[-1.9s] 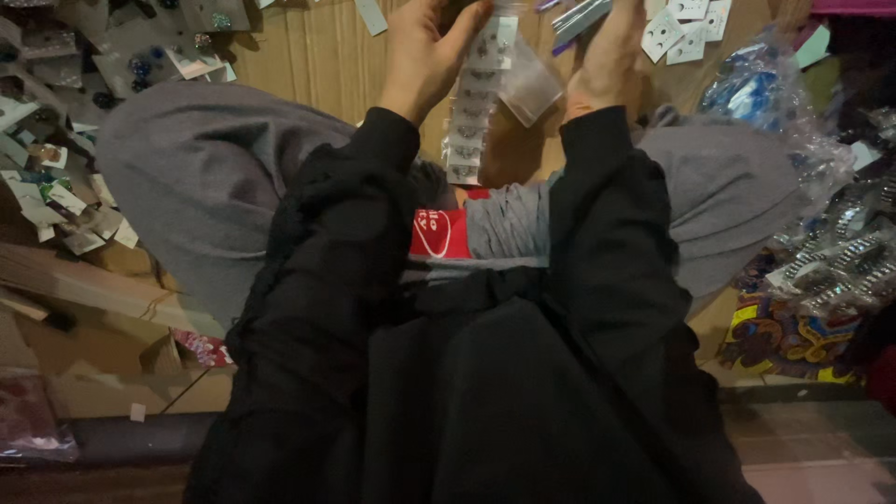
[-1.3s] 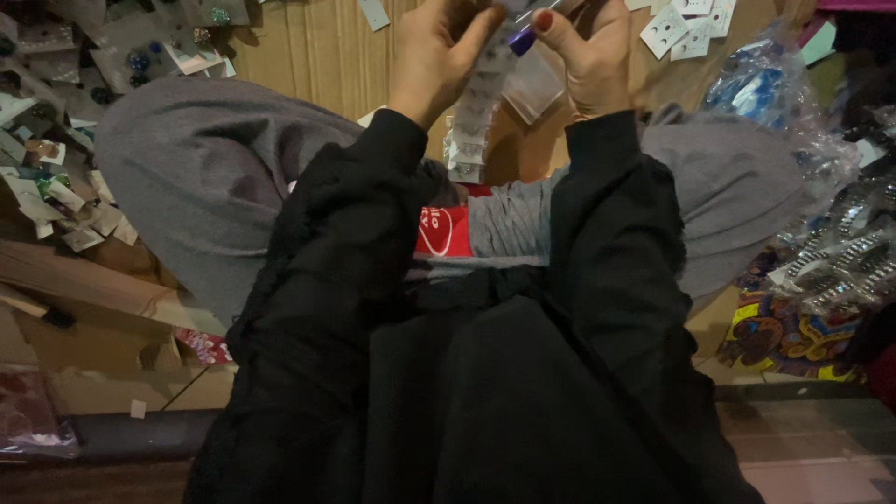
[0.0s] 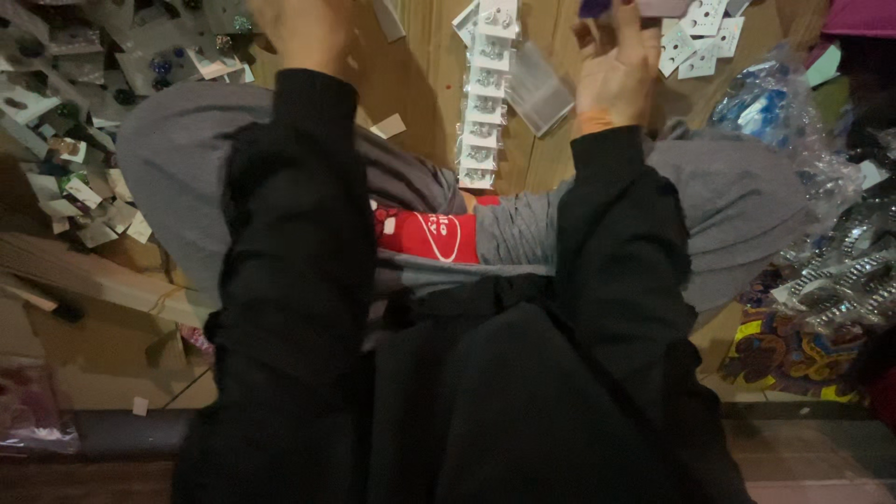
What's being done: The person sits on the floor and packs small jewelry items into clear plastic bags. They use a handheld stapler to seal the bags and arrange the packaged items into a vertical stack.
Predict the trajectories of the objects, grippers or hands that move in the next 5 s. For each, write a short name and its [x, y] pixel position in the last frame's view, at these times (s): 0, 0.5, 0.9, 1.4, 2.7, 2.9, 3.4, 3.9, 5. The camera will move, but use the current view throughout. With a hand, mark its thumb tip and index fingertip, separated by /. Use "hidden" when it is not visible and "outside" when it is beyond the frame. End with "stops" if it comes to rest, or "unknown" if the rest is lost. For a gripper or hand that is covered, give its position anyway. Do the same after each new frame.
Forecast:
purple and silver stapler: [596, 7] [608, 35] [580, 66] [584, 76] [594, 14] outside outside outside outside
white strip filled with earring packets: [487, 84] [487, 84] [487, 84] [487, 84] [489, 56] [491, 50] [491, 52] [496, 51] [511, 72]
clear bag with earring card: hidden hidden [512, 118] [512, 127] [525, 35] outside outside outside [533, 44]
left hand: outside outside [507, 80]/[507, 73] [501, 94]/[528, 74] outside outside outside outside [519, 25]/[523, 26]
right hand: [624, 5]/outside [589, 33]/[605, 28] [534, 75]/[541, 78] [534, 91]/[543, 84] [554, 13]/[557, 19] outside outside outside outside

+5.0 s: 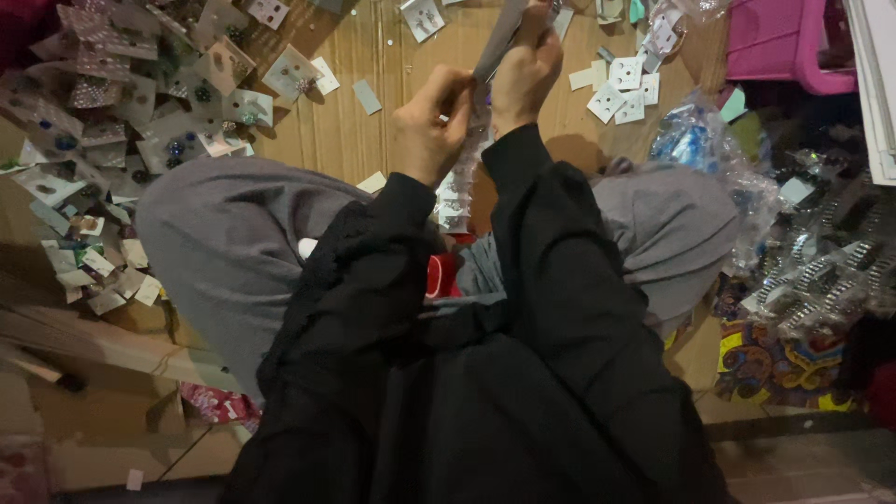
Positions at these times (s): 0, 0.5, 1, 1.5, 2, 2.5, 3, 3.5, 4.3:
purple and silver stapler: [521, 39] [538, 67] [580, 168] [570, 158] [574, 149] [564, 148] [561, 143] [563, 150] [531, 162]
white strip filled with earring packets: [470, 126] [463, 119] [386, 148] [203, 72] [144, 75] [179, 53] stops
clear bag with earring card: [479, 101] [471, 107] [379, 135] [167, 62] [124, 100] [146, 91] stops
bundle of long cardboard strips: [98, 344] [98, 344] [98, 344] [98, 344] [98, 344] [98, 344] [98, 344] [41, 323] [88, 163]
left hand: [469, 89]/[472, 89] [460, 89]/[459, 78] [364, 115]/[356, 133] [123, 63]/[115, 33] [87, 118]/[95, 120] [338, 141]/[317, 109] [416, 237]/[420, 214] [129, 324]/[78, 360] [231, 333]/[175, 296]
right hand: [540, 9]/[527, 52] [588, 29]/[535, 48] [615, 123]/[594, 145] [584, 122]/[581, 127] [574, 123]/[569, 129] [576, 123]/[572, 128] [561, 121]/[568, 117] [552, 136]/[561, 128] [500, 172]/[500, 155]

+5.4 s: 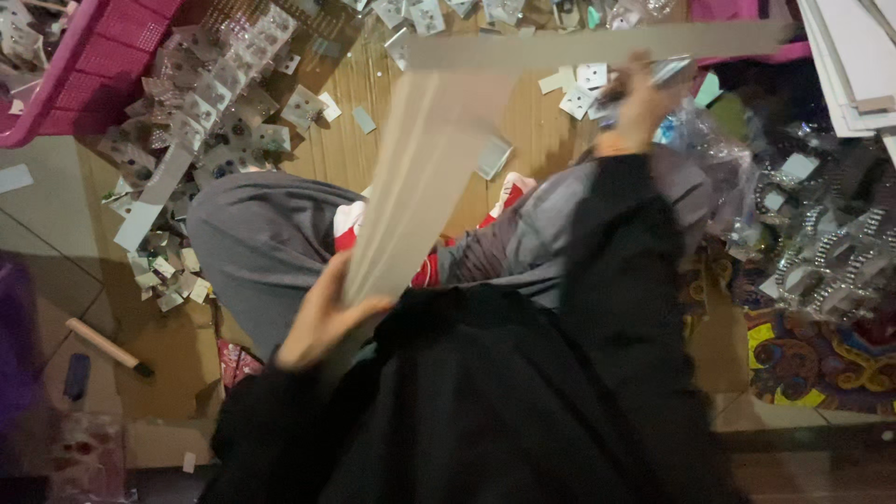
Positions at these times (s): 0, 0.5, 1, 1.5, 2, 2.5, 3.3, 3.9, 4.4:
purple and silver stapler: [644, 84] [581, 94] [523, 106] [525, 92] outside [433, 104] [463, 99] [492, 93] [504, 98]
bundle of long cardboard strips: [413, 182] [78, 319] [107, 298] [135, 309] stops
long white cardboard strip: [595, 46] [617, 55] [537, 69] [532, 77] [380, 59] [368, 85] [383, 100] stops
white card with dark stud earrings: [427, 117] [427, 117] [427, 117] [427, 117] [427, 117] [427, 113] [427, 106] [460, 93] [479, 100]
left hand: [387, 305]/[371, 254] [152, 352]/[100, 383] [121, 298]/[64, 310] [332, 111]/[322, 82] [389, 121]/[394, 107] [374, 117]/[374, 105] [370, 99]/[372, 97] [362, 103]/[365, 98] [363, 102]/[365, 98]
right hand: [633, 50]/[671, 56] [557, 69]/[558, 69] [501, 127]/[505, 97] [535, 88]/[531, 87] [382, 6]/[388, 9] [433, 113]/[441, 111] [439, 108]/[437, 108] [474, 99]/[475, 93] [488, 106]/[493, 107]

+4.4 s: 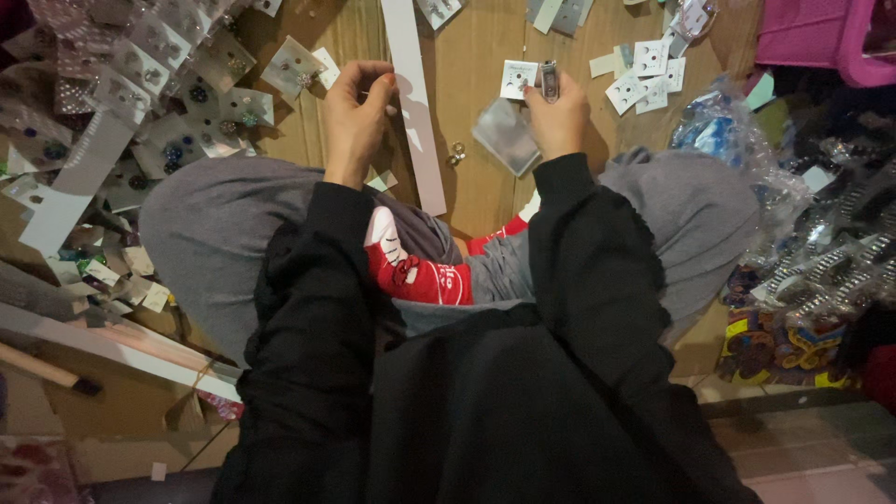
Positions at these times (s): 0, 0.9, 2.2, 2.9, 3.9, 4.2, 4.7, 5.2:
purple and silver stapler: [550, 81] [448, 11] [540, 149] [543, 158] [542, 171] [536, 201] [535, 178] [558, 165]
clear bag with earring card: [440, 8] [437, 7] [490, 183] [486, 193] [486, 199] [500, 217] [487, 203] [503, 187]
left hand: [388, 78]/[391, 74] [381, 71]/[387, 65] [478, 176]/[477, 163] [477, 174]/[480, 162] [478, 180]/[491, 167] [490, 201]/[500, 185] [488, 189]/[492, 162] [487, 200]/[483, 189]
right hand: [529, 89]/[535, 91] [453, 38]/outside [504, 156]/[508, 152] [507, 167]/[511, 159] [508, 181]/[515, 170] [518, 198]/[508, 195] [503, 187]/[507, 184] [525, 166]/[526, 170]

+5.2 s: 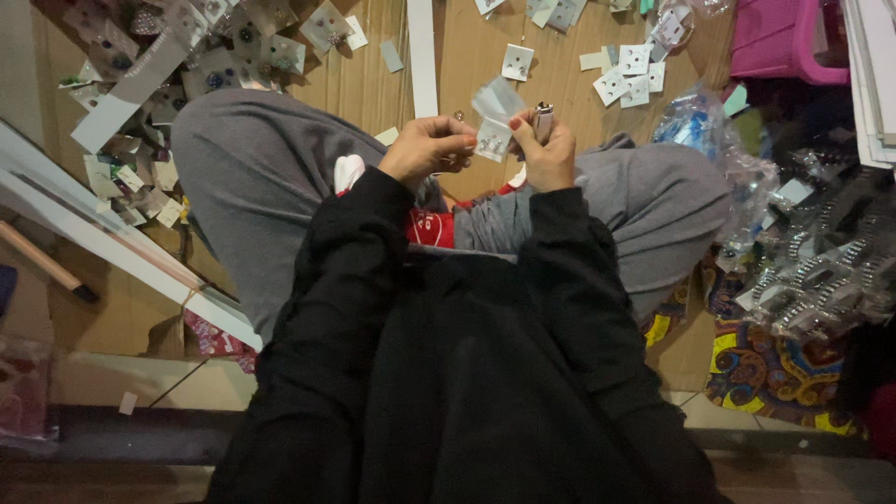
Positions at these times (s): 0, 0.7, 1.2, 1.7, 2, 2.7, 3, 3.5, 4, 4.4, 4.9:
purple and silver stapler: [543, 122] [534, 121] [523, 128] [525, 122] [517, 124] [514, 118] [516, 118] [550, 113] [516, 112] [522, 105] [509, 108]
long white cardboard strip: [421, 50] [421, 50] [421, 50] [440, 55] [463, 55] [477, 59] [482, 62] [479, 61] [493, 49] [500, 36] [474, 28]
clear bag with earring card: [493, 139] [487, 137] [480, 149] [478, 144] [475, 148] [474, 145] [477, 145] [476, 141] [478, 146] stops
left hand: [476, 142]/[474, 136] [464, 132]/[463, 127] [454, 101]/[454, 97] [436, 110]/[431, 109] [463, 103]/[455, 108] [471, 124]/[466, 122] [471, 125]/[469, 117] [469, 119]/[464, 117] [469, 122]/[472, 117] [494, 133]/[475, 119] [490, 143]/[477, 109]
right hand: [513, 120]/[514, 126] [508, 118]/[512, 121] [498, 128]/[502, 131] [498, 124]/[503, 127] [489, 128]/[496, 130] [486, 123]/[492, 122] [487, 121]/[493, 123] [569, 87]/[540, 99] [498, 119]/[509, 98] [497, 118]/[513, 100] [490, 106]/[499, 100]

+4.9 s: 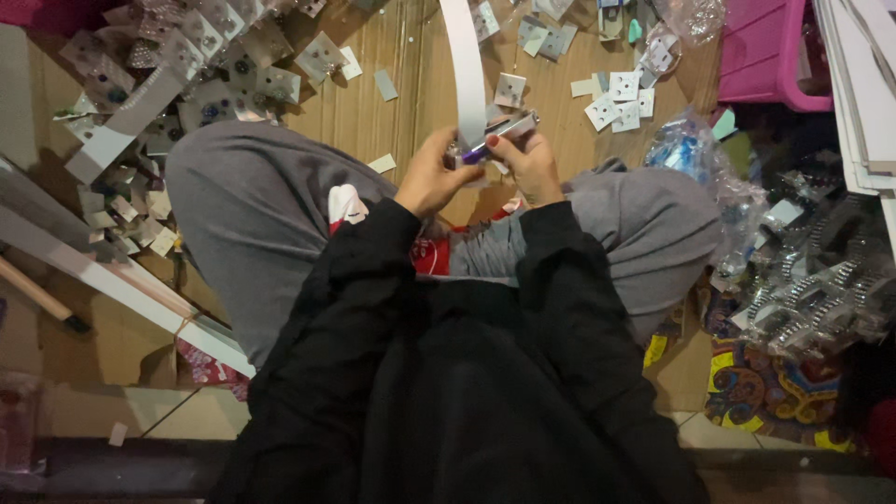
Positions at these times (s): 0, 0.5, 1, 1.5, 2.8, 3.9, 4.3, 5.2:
purple and silver stapler: [501, 137] [547, 118] [524, 43] [556, 116] [533, 144] [494, 139] [511, 130] [525, 117]
long white cardboard strip: [466, 59] [441, 51] [444, 43] [446, 55] [446, 55] [449, 73] [466, 73] [485, 73]
clear bag with earring card: [476, 172] [449, 156] [458, 161] [459, 164] [459, 164] [468, 180] [469, 171] [482, 171]
clear bag with earring card: [483, 21] [483, 21] [476, 15] [495, 140] [486, 159] [461, 157] [475, 155] [484, 150]
left hand: [484, 169]/[470, 136] [455, 157]/[438, 121] [443, 114]/[426, 94] [487, 119]/[487, 114] [480, 136]/[487, 124] [447, 107]/[440, 96] [457, 122]/[459, 125] [478, 127]/[476, 120]
right hand: [483, 136]/[492, 129] [544, 106]/[548, 101] [504, 26]/[504, 13] [513, 120]/[520, 104] [511, 145]/[509, 134] [477, 157]/[480, 144] [488, 140]/[492, 124] [493, 126]/[504, 127]

